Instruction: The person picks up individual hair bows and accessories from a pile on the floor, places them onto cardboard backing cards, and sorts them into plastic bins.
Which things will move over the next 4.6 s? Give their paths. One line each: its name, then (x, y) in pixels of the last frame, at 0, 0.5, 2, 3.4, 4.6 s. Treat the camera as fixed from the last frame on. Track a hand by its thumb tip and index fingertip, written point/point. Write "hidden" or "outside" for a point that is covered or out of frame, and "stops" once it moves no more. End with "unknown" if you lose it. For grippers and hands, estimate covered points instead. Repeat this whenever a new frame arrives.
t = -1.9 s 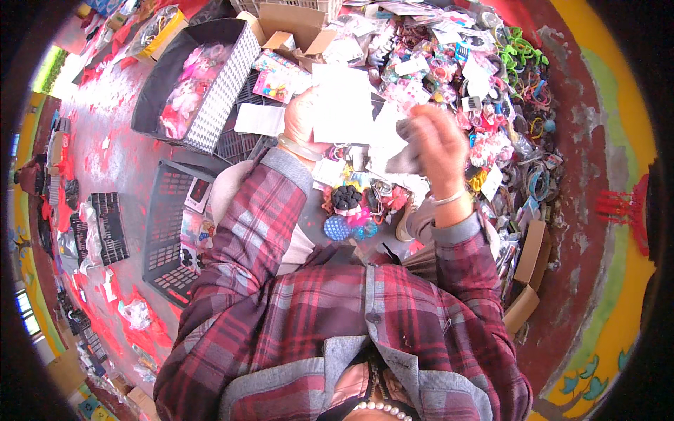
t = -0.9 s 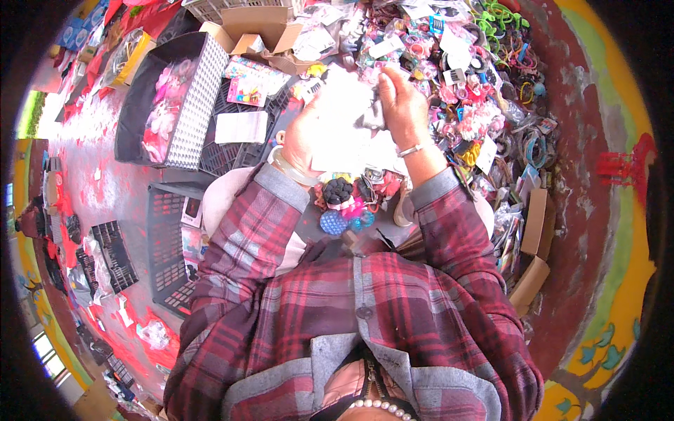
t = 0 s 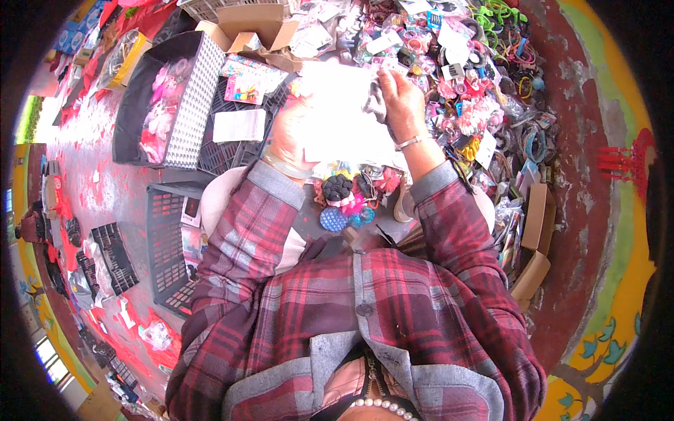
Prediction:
gray wiping cloth: (375, 102) (329, 158) (325, 121) (338, 94) (309, 124)
packaged black bow card: (337, 112) (313, 106) (317, 94) (343, 110) (308, 91)
left hand: (311, 93)/(340, 85) (303, 91)/(328, 78) (311, 80)/(339, 73) (362, 119)/(375, 103) (287, 77)/(310, 70)
right hand: (383, 73)/(382, 74) (323, 125)/(313, 96) (337, 112)/(337, 80) (345, 92)/(353, 62) (321, 129)/(308, 101)

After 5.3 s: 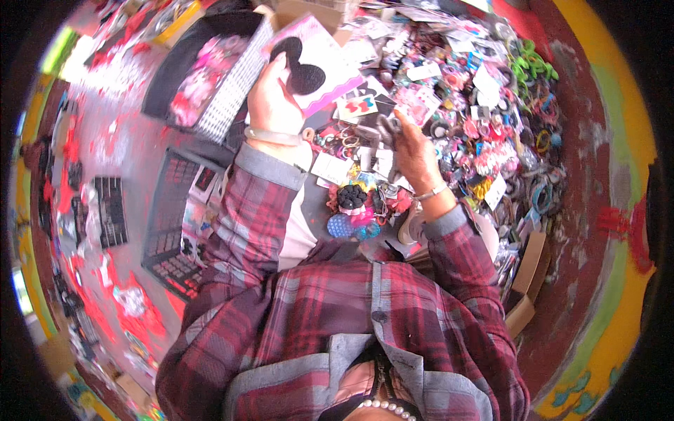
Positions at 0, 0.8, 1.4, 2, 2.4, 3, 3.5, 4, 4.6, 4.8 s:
gray wiping cloth: (388, 131) (405, 195) (407, 206) (389, 193) (359, 187) (344, 200) (377, 183) (464, 143) (374, 129) (387, 113)
packaged black bow card: (311, 65) (202, 227) (234, 228) (224, 230) hidden hidden hidden hidden hidden hidden
packaged black bow card: (331, 168) (331, 168) (331, 168) (331, 168) (331, 168) (331, 168) (340, 97) (385, 120) (386, 131) (400, 130)
left hand: (274, 58)/(287, 47) (207, 226)/(205, 217) (238, 226)/(231, 219) (209, 191)/(208, 185) (273, 93)/(291, 74) (310, 104)/(320, 102) (313, 80)/(328, 90) (358, 90)/(377, 80) (359, 87)/(390, 89) (366, 89)/(402, 94)
right hand: (397, 134)/(397, 112) (408, 176)/(403, 162) (405, 182)/(402, 169) (386, 185)/(391, 186) (352, 186)/(358, 179) (344, 179)/(346, 179) (362, 120)/(363, 118) (502, 110)/(482, 109) (373, 131)/(381, 93) (389, 111)/(399, 85)

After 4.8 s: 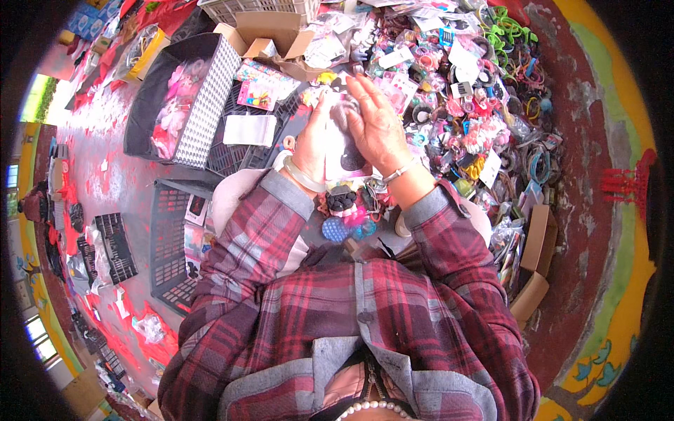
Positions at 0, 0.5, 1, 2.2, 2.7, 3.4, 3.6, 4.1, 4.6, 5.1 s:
gray wiping cloth: (345, 114) (337, 102) (332, 126) (321, 105) (364, 129) (360, 153) (359, 154) (371, 123) (365, 147) (374, 139)
packaged black bow card: (343, 137) (313, 127) (340, 154) (307, 108) (291, 94) (320, 106) (318, 104) (296, 96) (319, 105) (322, 99)
left hand: (316, 95)/(354, 92) (291, 91)/(333, 89) (330, 106)/(361, 100) (284, 82)/(314, 74) (252, 81)/(286, 59) (281, 87)/(305, 76) (276, 82)/(301, 69) (259, 79)/(290, 67) (282, 84)/(312, 84) (281, 80)/(311, 75)
right hand: (347, 111)/(352, 81) (320, 177)/(306, 131) (336, 122)/(336, 87) (315, 162)/(304, 129) (386, 97)/(359, 98) (352, 125)/(347, 110) (354, 126)/(348, 113) (395, 93)/(373, 89) (357, 125)/(354, 113) (363, 121)/(364, 109)

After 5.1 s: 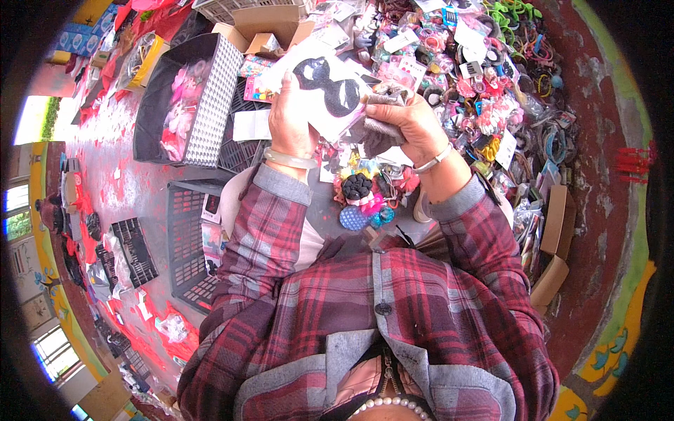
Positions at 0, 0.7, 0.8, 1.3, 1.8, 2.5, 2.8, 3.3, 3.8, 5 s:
gray wiping cloth: (383, 124) (338, 162) (338, 163) (387, 124) (340, 106) (360, 97) (346, 106) (369, 93) (335, 108) (397, 83)
packaged black bow card: (323, 87) (320, 101) (320, 101) (297, 90) (307, 90) (347, 121) (329, 116) (350, 118) (307, 105) (292, 94)
left hand: (282, 73)/(312, 64) (294, 77)/(325, 71) (288, 78)/(320, 69) (263, 73)/(302, 53) (273, 79)/(316, 62) (314, 83)/(363, 76) (307, 100)/(341, 86) (318, 81)/(355, 76) (278, 83)/(308, 70) (253, 80)/(283, 53)
right hand: (370, 107)/(370, 95) (342, 154)/(337, 144) (338, 157)/(337, 147) (380, 114)/(379, 101) (318, 156)/(316, 101) (350, 103)/(361, 65) (325, 155)/(315, 105) (355, 97)/(365, 67) (327, 142)/(325, 102) (399, 87)/(395, 67)

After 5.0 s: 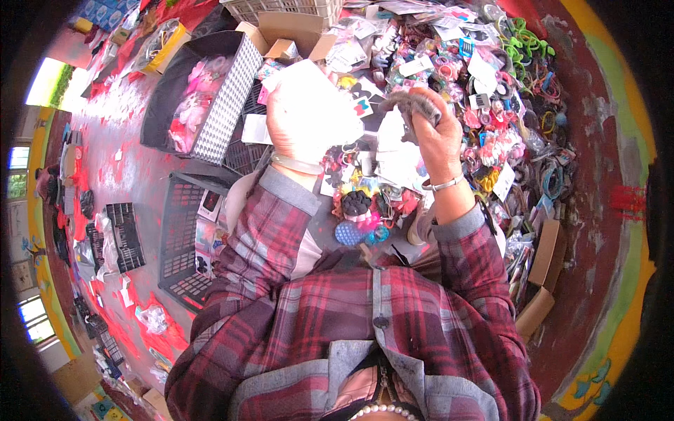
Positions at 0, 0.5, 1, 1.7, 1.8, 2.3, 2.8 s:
gray wiping cloth: (413, 108) (353, 151) (370, 159) (379, 152) (381, 150) (388, 160) (388, 155)
packaged black bow card: (313, 105) (330, 115) (354, 95) (342, 93) (343, 93) (344, 98) (352, 116)
left hand: (278, 85)/(310, 63) (313, 91)/(323, 102) (331, 90)/(343, 81) (329, 95)/(335, 82) (329, 96)/(334, 84) (336, 99)/(334, 89) (344, 118)/(347, 112)
right hand: (414, 112)/(413, 93) (354, 154)/(351, 137) (389, 121)/(388, 102) (393, 120)/(394, 121) (392, 120)/(393, 122) (391, 127)/(389, 128) (375, 145)/(377, 150)

